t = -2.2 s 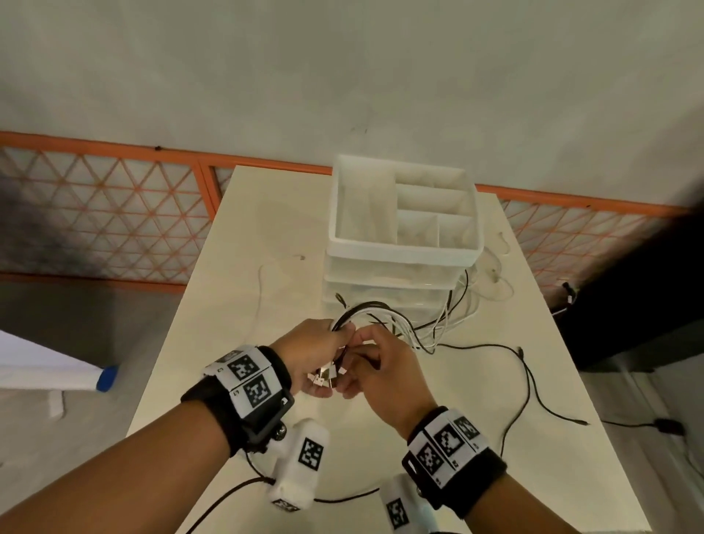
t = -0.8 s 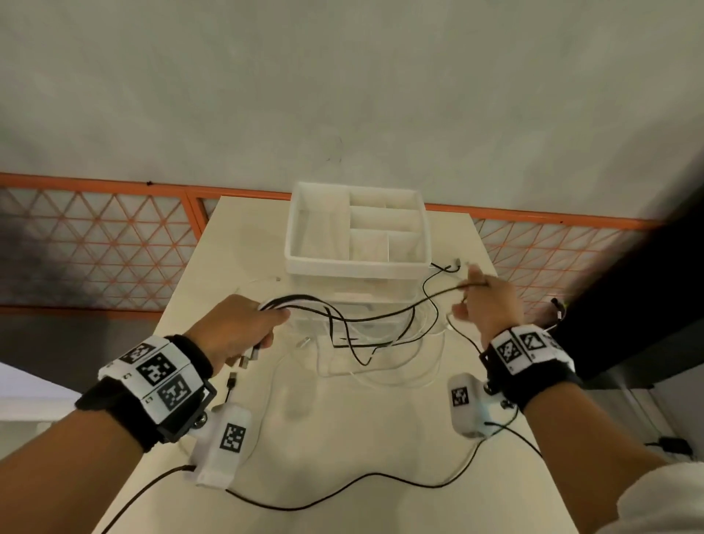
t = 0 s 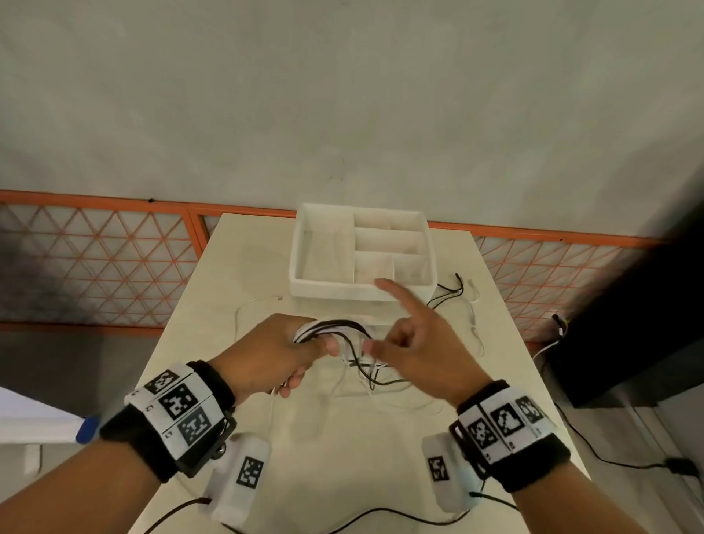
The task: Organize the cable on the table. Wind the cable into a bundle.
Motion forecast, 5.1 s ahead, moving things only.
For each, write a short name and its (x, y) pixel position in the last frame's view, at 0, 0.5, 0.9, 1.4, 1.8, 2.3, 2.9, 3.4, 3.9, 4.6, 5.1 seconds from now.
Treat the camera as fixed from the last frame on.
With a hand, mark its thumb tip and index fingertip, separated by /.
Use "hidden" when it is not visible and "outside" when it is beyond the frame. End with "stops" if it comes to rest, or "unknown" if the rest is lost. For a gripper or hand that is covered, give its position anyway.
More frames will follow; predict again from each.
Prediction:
bunch of black and white cables: (347, 336) (361, 357) (338, 368) (344, 410) (321, 418) (333, 422) (343, 395) (357, 398) (325, 345) (334, 335) (347, 313)
black cable: (380, 510) (380, 510) (380, 510) (333, 521) (356, 412) (368, 439) (318, 416) (338, 422) (349, 384) (330, 349) hidden
left hand: (334, 340)/(331, 357) (309, 346)/(301, 399) (284, 372)/(253, 411) (226, 445)/(219, 454) (229, 467)/(214, 465) (228, 469)/(238, 451) (269, 389)/(262, 401) (285, 427)/(274, 432) (293, 355)/(298, 361) (321, 344)/(325, 356) (339, 306)/(338, 329)
right hand: (364, 341)/(371, 286) (415, 362)/(413, 368) (393, 380)/(397, 332) (355, 519)/(352, 518) (373, 408)/(374, 408) (386, 428)/(377, 416) (317, 424)/(327, 443) (340, 429)/(337, 446) (333, 382)/(327, 398) (330, 351)/(336, 376) (331, 355)/(318, 361)

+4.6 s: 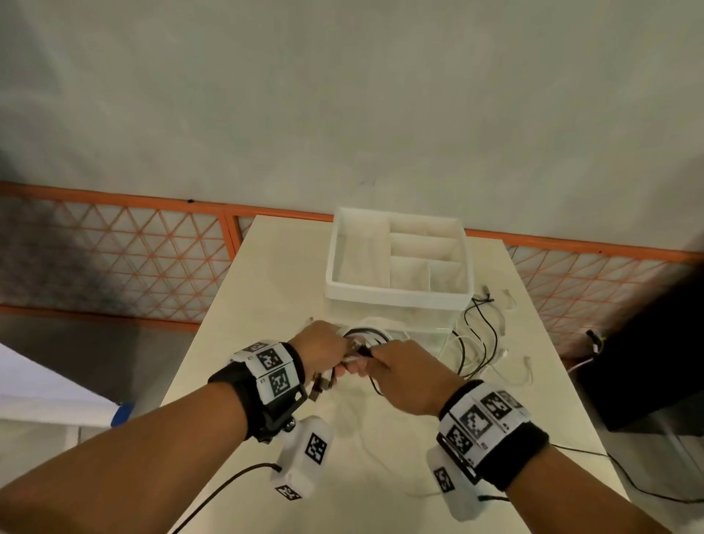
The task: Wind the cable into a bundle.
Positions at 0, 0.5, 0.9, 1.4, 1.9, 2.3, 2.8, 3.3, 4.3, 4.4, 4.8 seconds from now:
bunch of black and white cables: (368, 339) (383, 317) (376, 319) (375, 312) (387, 276) (387, 291) (387, 325) (370, 320) (374, 307) (372, 302) (372, 297)
left hand: (355, 347)/(360, 359) (375, 311)/(374, 333) (370, 305)/(373, 322) (380, 301)/(384, 320) (362, 244)/(350, 265) (361, 267)/(349, 285) (373, 314)/(354, 327) (359, 284)/(368, 321) (361, 266)/(377, 264) (364, 255)/(377, 279) (397, 291)/(376, 300)
right hand: (365, 355)/(369, 380) (366, 359)/(353, 364) (382, 319)/(391, 322) (372, 319)/(379, 310) (481, 311)/(489, 336) (542, 251)/(530, 237) (439, 316)/(432, 274) (370, 333)/(359, 316) (351, 316)/(364, 308) (352, 312)/(364, 310) (354, 315)/(374, 307)

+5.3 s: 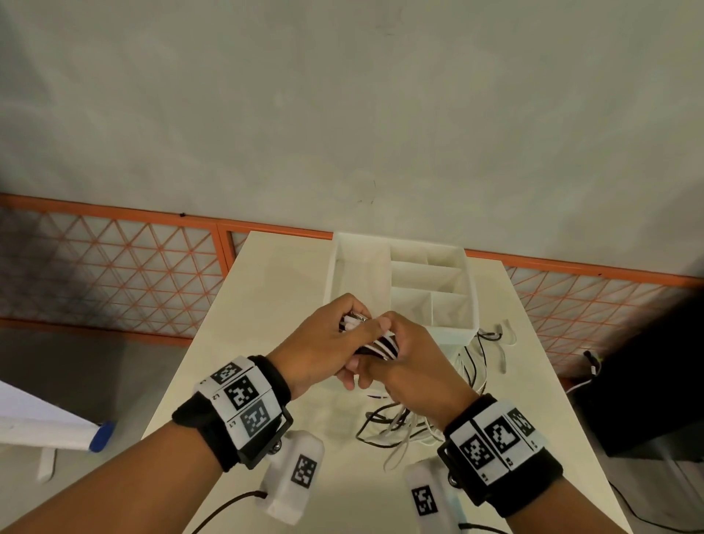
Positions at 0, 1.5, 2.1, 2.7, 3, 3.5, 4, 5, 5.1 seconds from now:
bunch of black and white cables: (376, 345) (429, 319) (393, 295) (387, 342) (374, 290) (371, 321) (411, 349) (403, 284) (400, 262)
left hand: (386, 321)/(372, 329) (388, 268)/(366, 289) (362, 217)/(334, 259) (370, 273)/(355, 296) (296, 185)/(264, 254) (352, 231)/(345, 271) (429, 289)/(401, 326) (383, 226)/(382, 240) (355, 182)/(362, 208)
right hand: (351, 358)/(360, 337) (537, 315)/(519, 300) (505, 418)/(499, 404) (530, 356)/(518, 356) (509, 416)/(506, 416) (554, 400)/(536, 368) (426, 341)/(409, 326) (436, 367)/(449, 391) (463, 372)/(477, 403)

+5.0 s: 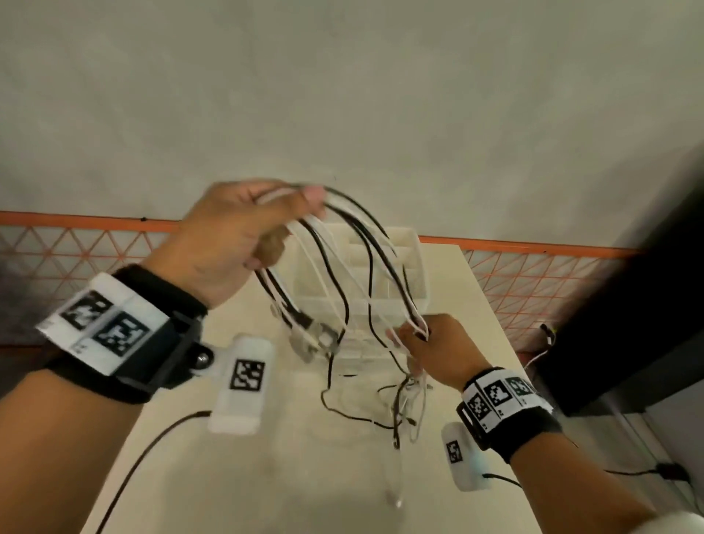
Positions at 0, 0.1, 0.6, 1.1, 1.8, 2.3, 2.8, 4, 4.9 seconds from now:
bunch of black and white cables: (352, 253) (348, 235) (349, 249) (352, 278) (367, 284) (373, 294) (393, 244) (366, 296) (369, 289)
left hand: (320, 193)/(323, 209) (294, 158)/(303, 181) (290, 190)/(295, 195) (317, 212)/(312, 233) (277, 286)/(286, 322) (378, 255)/(394, 303) (368, 212)/(351, 256) (368, 253)/(351, 283) (349, 249)/(335, 282)
right hand: (392, 331)/(405, 351) (417, 336)/(430, 360) (460, 350)/(463, 359) (430, 352)/(438, 293) (443, 261)/(440, 253) (390, 250)/(413, 258) (403, 280)/(432, 299) (376, 289)/(385, 288) (411, 319)/(428, 348)

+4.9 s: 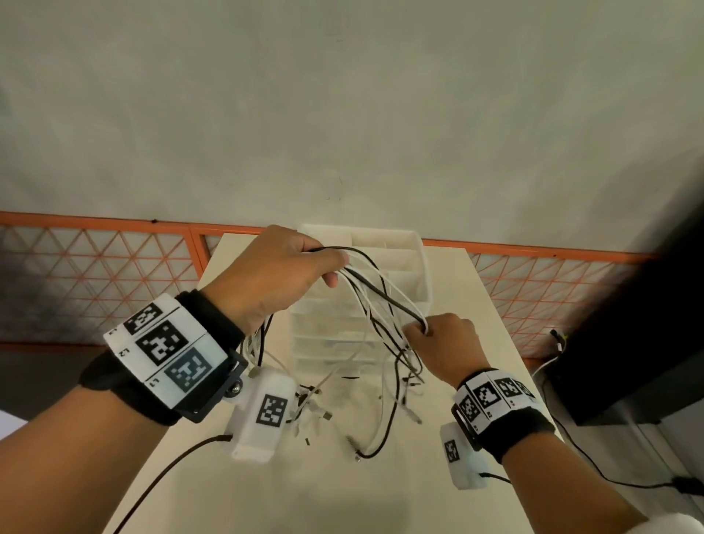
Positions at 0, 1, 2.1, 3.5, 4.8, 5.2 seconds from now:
bunch of black and white cables: (368, 292) (362, 291) (376, 297) (369, 363) (332, 340) (336, 353)
left hand: (347, 252)/(332, 284) (334, 248)/(326, 278) (391, 298)/(374, 309) (318, 320)/(301, 351) (309, 280)/(341, 320) (332, 290)/(346, 341)
right hand: (411, 322)/(428, 352) (452, 343)/(451, 367) (380, 302)/(401, 319) (455, 417)/(439, 389) (350, 336)/(329, 314) (336, 353)/(319, 321)

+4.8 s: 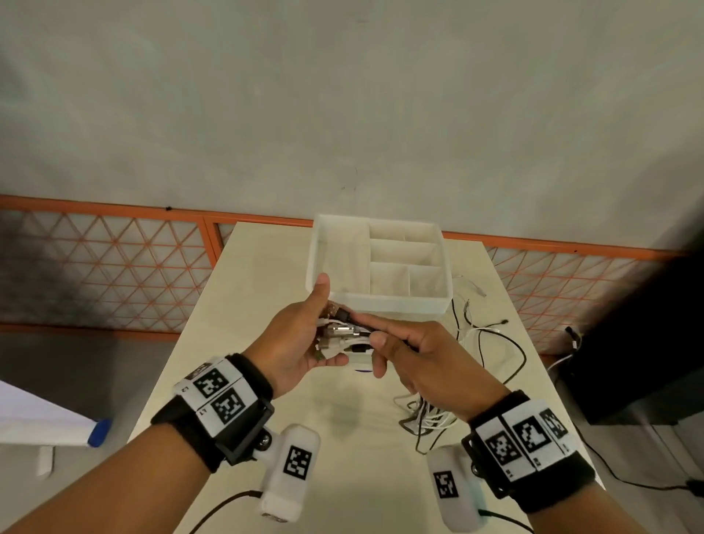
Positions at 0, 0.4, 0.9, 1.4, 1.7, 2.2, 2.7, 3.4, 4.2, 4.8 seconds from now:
bunch of black and white cables: (352, 336) (356, 349) (349, 347) (357, 351) (347, 346) (359, 358) (364, 354) (380, 340) (372, 269) (360, 342)
left hand: (329, 274)/(361, 316) (353, 285)/(366, 337) (351, 277)/(377, 329) (354, 294)/(379, 347) (340, 293)/(381, 321) (376, 291)/(370, 349) (364, 327)/(354, 335) (370, 296)/(360, 356) (331, 252)/(356, 284) (383, 333)/(365, 340)
right hand: (371, 333)/(349, 309) (356, 351)/(340, 317) (355, 340)/(337, 305) (344, 361)/(342, 302) (343, 357)/(339, 301) (338, 363)/(345, 306) (352, 392)/(360, 327) (369, 338)/(376, 361) (412, 293)/(384, 276) (389, 303)/(363, 249)

